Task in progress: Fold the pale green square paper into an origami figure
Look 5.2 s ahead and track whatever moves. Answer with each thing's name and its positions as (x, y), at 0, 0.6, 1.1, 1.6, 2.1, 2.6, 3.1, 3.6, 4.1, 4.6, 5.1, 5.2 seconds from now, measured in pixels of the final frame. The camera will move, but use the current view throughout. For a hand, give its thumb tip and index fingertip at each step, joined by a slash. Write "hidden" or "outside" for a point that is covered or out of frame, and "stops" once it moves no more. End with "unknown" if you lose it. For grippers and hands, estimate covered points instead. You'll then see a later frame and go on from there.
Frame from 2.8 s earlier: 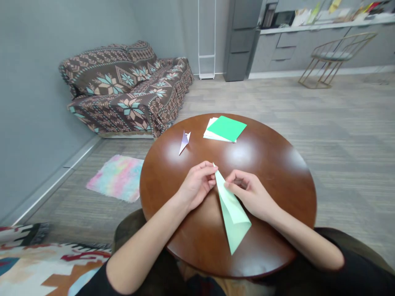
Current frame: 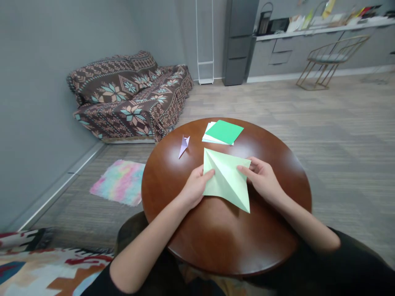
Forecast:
pale green origami paper: (226, 177) (222, 163) (231, 162) (227, 164) (224, 179) (223, 185) (221, 187) (222, 187) (226, 199) (229, 187) stops
left hand: (219, 170)/(220, 166) (213, 166)/(212, 160) (202, 160)/(198, 152) (212, 179)/(224, 160) (215, 190)/(223, 185) (216, 188)/(215, 193) (215, 178)/(219, 181) (215, 178)/(218, 179) (229, 192)/(220, 186) (223, 171)/(221, 161) (226, 188)/(226, 171) (229, 190)/(226, 171)
right hand: (238, 167)/(241, 170) (233, 179)/(245, 148) (247, 161)/(252, 160) (238, 170)/(243, 163) (237, 180)/(240, 179) (233, 189)/(230, 190) (237, 182)/(239, 188) (235, 180)/(242, 185) (236, 177)/(240, 178) (232, 186)/(227, 175) (240, 187)/(224, 180) (242, 188)/(223, 179)

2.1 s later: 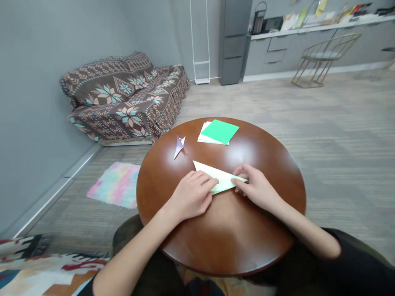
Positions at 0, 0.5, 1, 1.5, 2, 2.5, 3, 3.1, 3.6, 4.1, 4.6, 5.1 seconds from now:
pale green origami paper: (219, 178) (218, 185) (217, 187) (217, 187) (222, 199) (224, 187) (226, 188) (226, 188) (228, 190) (228, 191) (227, 194) (229, 195)
left hand: (210, 191)/(218, 185) (211, 188)/(210, 193) (210, 178)/(215, 181) (210, 178)/(214, 179) (224, 192)/(215, 186) (218, 171)/(216, 161) (221, 188)/(221, 171) (224, 190)/(221, 170) (224, 192)/(218, 169) (222, 192)/(219, 170) (221, 190)/(221, 173) (225, 195)/(222, 173)
right hand: (232, 180)/(234, 179) (228, 188)/(226, 190) (232, 181)/(234, 187) (231, 179)/(237, 184) (231, 176)/(235, 177) (226, 186)/(222, 175) (236, 186)/(219, 179) (237, 187)/(218, 179) (238, 189)/(220, 182) (229, 197)/(221, 184) (234, 196)/(219, 188) (236, 195)/(224, 187)

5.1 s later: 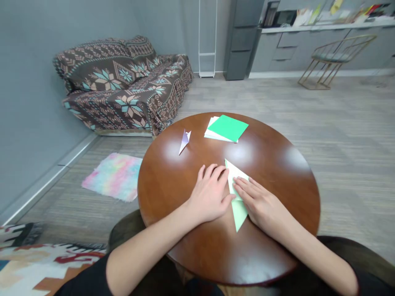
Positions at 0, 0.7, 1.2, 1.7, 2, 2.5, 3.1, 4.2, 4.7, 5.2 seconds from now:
pale green origami paper: (238, 196) (240, 198) (238, 198) (238, 199) (237, 199) (238, 200) (249, 205) (252, 194) (250, 202) (251, 203)
left hand: (234, 196)/(232, 172) (232, 195)/(231, 176) (231, 196)/(230, 176) (228, 196)/(229, 178) (227, 196)/(231, 182) (231, 192)/(230, 172) (213, 176)/(222, 170) (226, 160)/(224, 160) (223, 163)/(224, 161) (233, 203)/(239, 184)
right hand: (246, 197)/(232, 187) (248, 199)/(233, 186) (242, 197)/(229, 186) (242, 199)/(228, 188) (244, 198)/(225, 188) (249, 199)/(229, 187) (266, 206)/(235, 195) (266, 195)/(242, 184) (265, 203)/(236, 191) (266, 204)/(235, 191)

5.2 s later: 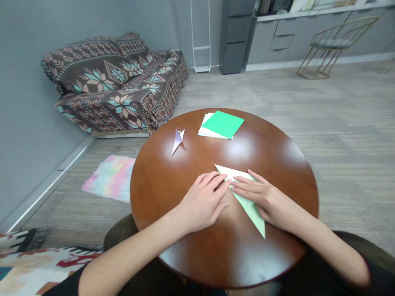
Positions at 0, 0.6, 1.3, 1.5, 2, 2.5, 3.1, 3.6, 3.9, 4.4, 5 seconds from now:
left hand: (228, 203)/(234, 183) (234, 203)/(226, 175) (233, 200)/(224, 172) (230, 193)/(221, 170) (224, 182)/(220, 166) (230, 192)/(227, 170) (230, 194)/(226, 174) (228, 195)/(224, 173) (227, 195)/(226, 174) stops
right hand: (262, 202)/(230, 190) (262, 203)/(230, 192) (261, 203)/(230, 191) (261, 203)/(229, 192) (258, 201)/(229, 191) (250, 196)/(228, 188) (246, 196)/(228, 190) (248, 197)/(228, 190) (252, 199)/(228, 190) (249, 197)/(228, 190) (249, 198)/(225, 190)

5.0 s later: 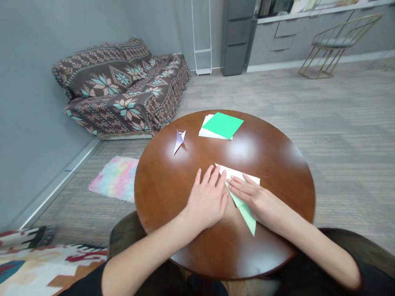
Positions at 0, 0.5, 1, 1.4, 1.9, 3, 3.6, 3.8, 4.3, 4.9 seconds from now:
pale green origami paper: (242, 202) (241, 203) (241, 201) (241, 201) (243, 198) (242, 206) (237, 208) stops
left hand: (227, 193)/(226, 173) (226, 192)/(225, 172) (221, 187)/(224, 175) (221, 187)/(225, 174) (221, 187)/(225, 174) (220, 188)/(227, 177) (221, 190)/(229, 178) (220, 191)/(228, 179) (222, 186)/(228, 176) (224, 182)/(225, 174)
right hand: (246, 195)/(224, 189) (248, 196)/(224, 188) (250, 200)/(224, 188) (251, 200)/(227, 188) (239, 201)/(227, 190) (237, 187)/(227, 188) stops

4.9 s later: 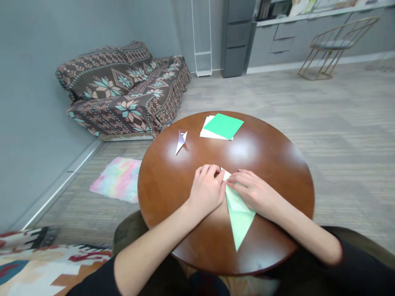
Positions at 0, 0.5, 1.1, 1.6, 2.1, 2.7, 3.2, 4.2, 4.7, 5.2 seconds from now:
left hand: (225, 182)/(226, 174) (225, 181)/(222, 167) (225, 182)/(225, 176) (225, 182)/(224, 172) (225, 182)/(225, 170) (225, 183)/(227, 174) (224, 187)/(227, 175) (224, 187)/(226, 174) (232, 190)/(225, 173) (231, 189)/(223, 166)
right hand: (236, 187)/(228, 190) (236, 187)/(228, 190) (237, 186)/(229, 187) (238, 186)/(229, 188) (237, 186)/(229, 188) (235, 184)/(230, 187) (241, 190)/(239, 198) (242, 184)/(239, 186) (237, 184)/(236, 188) (229, 173)/(231, 177)

